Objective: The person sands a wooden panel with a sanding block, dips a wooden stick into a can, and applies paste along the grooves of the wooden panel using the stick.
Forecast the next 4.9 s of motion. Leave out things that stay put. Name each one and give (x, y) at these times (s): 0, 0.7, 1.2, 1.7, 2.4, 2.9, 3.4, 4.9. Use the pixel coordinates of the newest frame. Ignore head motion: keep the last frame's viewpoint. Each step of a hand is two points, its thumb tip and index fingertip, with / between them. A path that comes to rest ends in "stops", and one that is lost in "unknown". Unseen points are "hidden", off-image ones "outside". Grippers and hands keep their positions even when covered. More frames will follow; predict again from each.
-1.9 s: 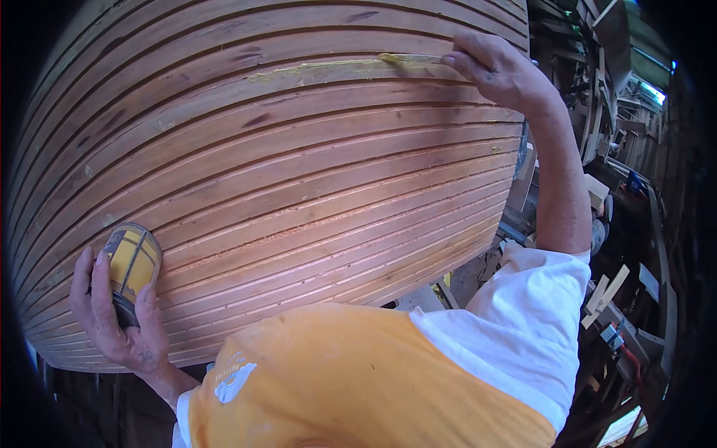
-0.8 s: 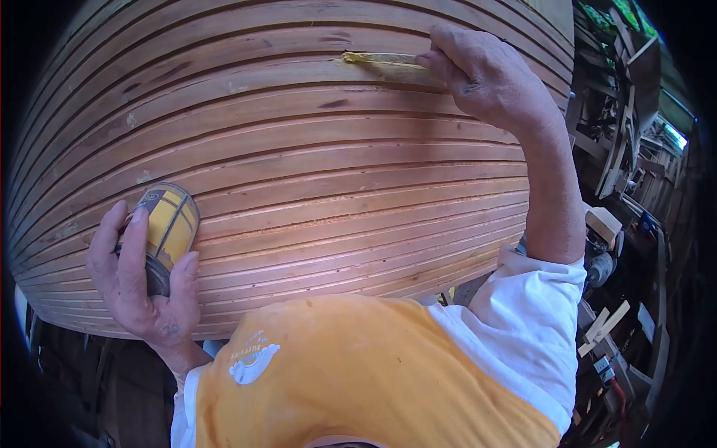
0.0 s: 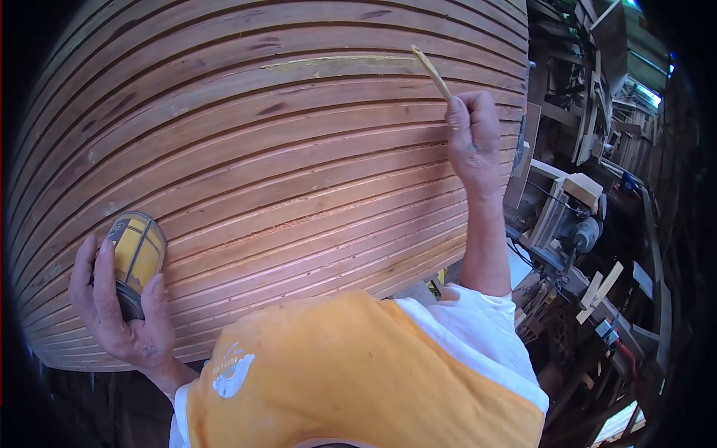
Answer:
thin wooden stick: (432, 73) (423, 78) (422, 85) (414, 82) (405, 77) (393, 78) (397, 86) (373, 84)
right hand: (449, 99)/(455, 104) (439, 105)/(447, 111) (441, 109)/(449, 116) (431, 108)/(440, 115) (423, 104)/(431, 111) (412, 104)/(424, 110) (417, 113)/(426, 117) (387, 113)/(394, 126)

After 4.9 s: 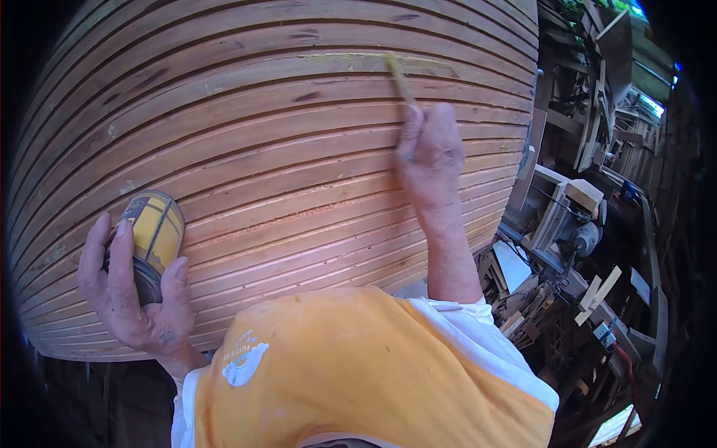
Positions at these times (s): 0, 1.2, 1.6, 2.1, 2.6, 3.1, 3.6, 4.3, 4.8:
yellow paste can with metal lid: (150, 237) (114, 283) (105, 342) (102, 355) (118, 322) (94, 300) (93, 293) stops
thin wooden stick: (401, 82) (278, 118) (259, 134) (234, 157) (209, 182) (123, 137) (129, 122) (123, 117) (122, 108)
left hand: (173, 257)/(124, 220) (160, 337)/(92, 298) (142, 381)/(81, 305) (136, 391)/(75, 310) (164, 341)/(90, 299) (113, 296)/(87, 287) (116, 294)/(89, 281) stops
right hand: (412, 110)/(418, 123) (315, 153)/(328, 157) (169, 287)/(142, 279) (172, 298)/(149, 290) (246, 217)/(271, 210) (150, 140)/(166, 126) (151, 122)/(165, 104) (144, 121)/(154, 107) (152, 98)/(158, 85)

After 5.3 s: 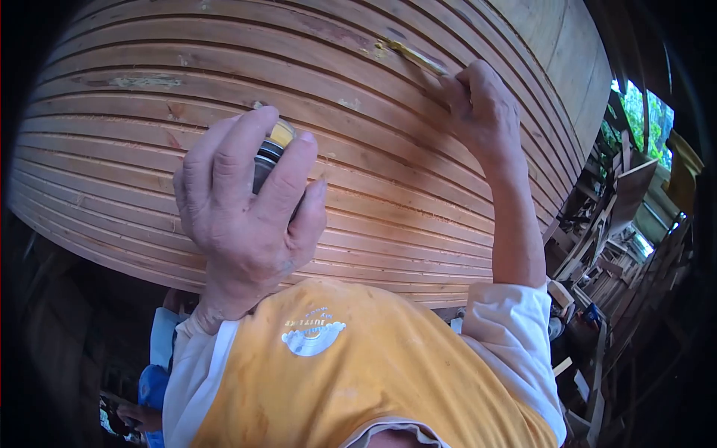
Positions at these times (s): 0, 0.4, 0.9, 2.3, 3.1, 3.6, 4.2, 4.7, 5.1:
thin wooden stick: (417, 58) (410, 52) (406, 49) (425, 66) (396, 42) (411, 53) (405, 51) (430, 67) (428, 67)
right hand: (439, 74)/(459, 78) (442, 69)/(460, 79) (443, 67)/(463, 77) (447, 87)/(466, 95) (430, 62)/(456, 68) (438, 72)/(457, 88) (434, 69)/(453, 81) (448, 80)/(468, 88) (448, 82)/(471, 101)

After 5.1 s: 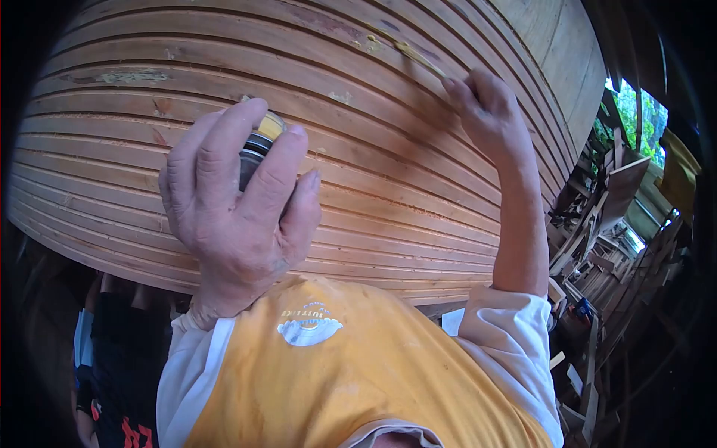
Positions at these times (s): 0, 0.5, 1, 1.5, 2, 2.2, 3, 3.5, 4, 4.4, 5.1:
yellow paste can with metal lid: (259, 147) (262, 146) (261, 146) (260, 146) (261, 145) (260, 146) (260, 150) (255, 155) (281, 169) (302, 183) (204, 166)
thin wooden stick: (422, 60) (380, 34) (402, 46) (442, 73) (429, 56) (402, 39) (396, 60) (356, 52) (434, 90) (454, 99) (457, 119)
right hand: (443, 76)/(466, 96) (420, 56)/(450, 72) (436, 70)/(456, 87) (460, 86)/(479, 105) (453, 74)/(474, 92) (434, 58)/(457, 79) (414, 91)/(430, 105) (385, 84)/(404, 98) (442, 115)/(451, 128) (459, 127)/(461, 130) (451, 148)/(453, 154)

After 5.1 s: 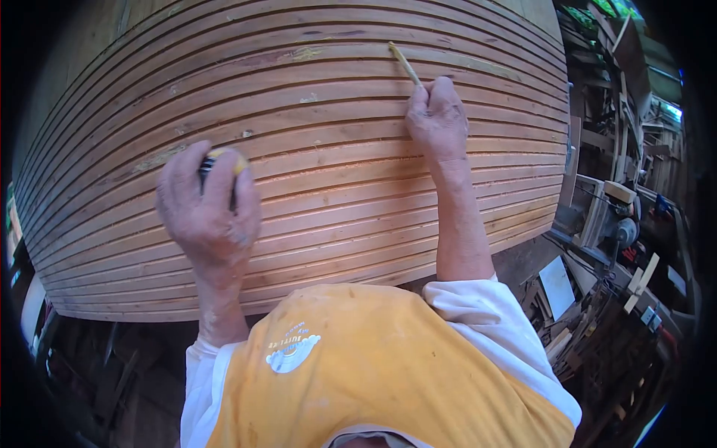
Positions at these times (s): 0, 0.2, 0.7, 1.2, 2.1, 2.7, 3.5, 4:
yellow paste can with metal lid: (222, 174) (207, 171) (203, 161) stops
thin wooden stick: (406, 65) (398, 61) (419, 66) (414, 64) (428, 68) (382, 64) (428, 63) (461, 73)
left hand: (239, 171)/(234, 154) (214, 167)/(207, 150) stops
right hand: (416, 89)/(423, 93) (415, 86)/(420, 94) (424, 88)/(434, 103) (431, 86)/(437, 100) (431, 93)/(438, 104) (409, 86)/(419, 97) (436, 84)/(445, 101) (463, 90)/(468, 109)

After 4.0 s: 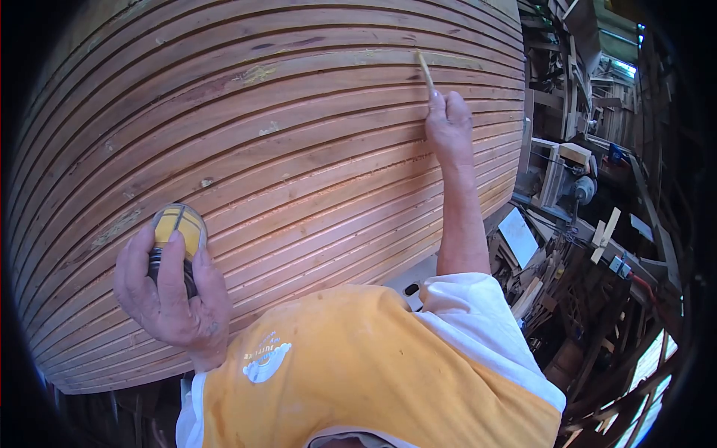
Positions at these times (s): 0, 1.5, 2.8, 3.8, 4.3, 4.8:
thin wooden stick: (427, 73) (405, 76) (406, 73) (442, 52) (426, 51) (421, 52)
right hand: (430, 91)/(435, 110) (419, 102)/(429, 104) (420, 98)/(427, 101) (466, 56)/(481, 58) (452, 55)/(465, 56) (443, 57)/(458, 57)

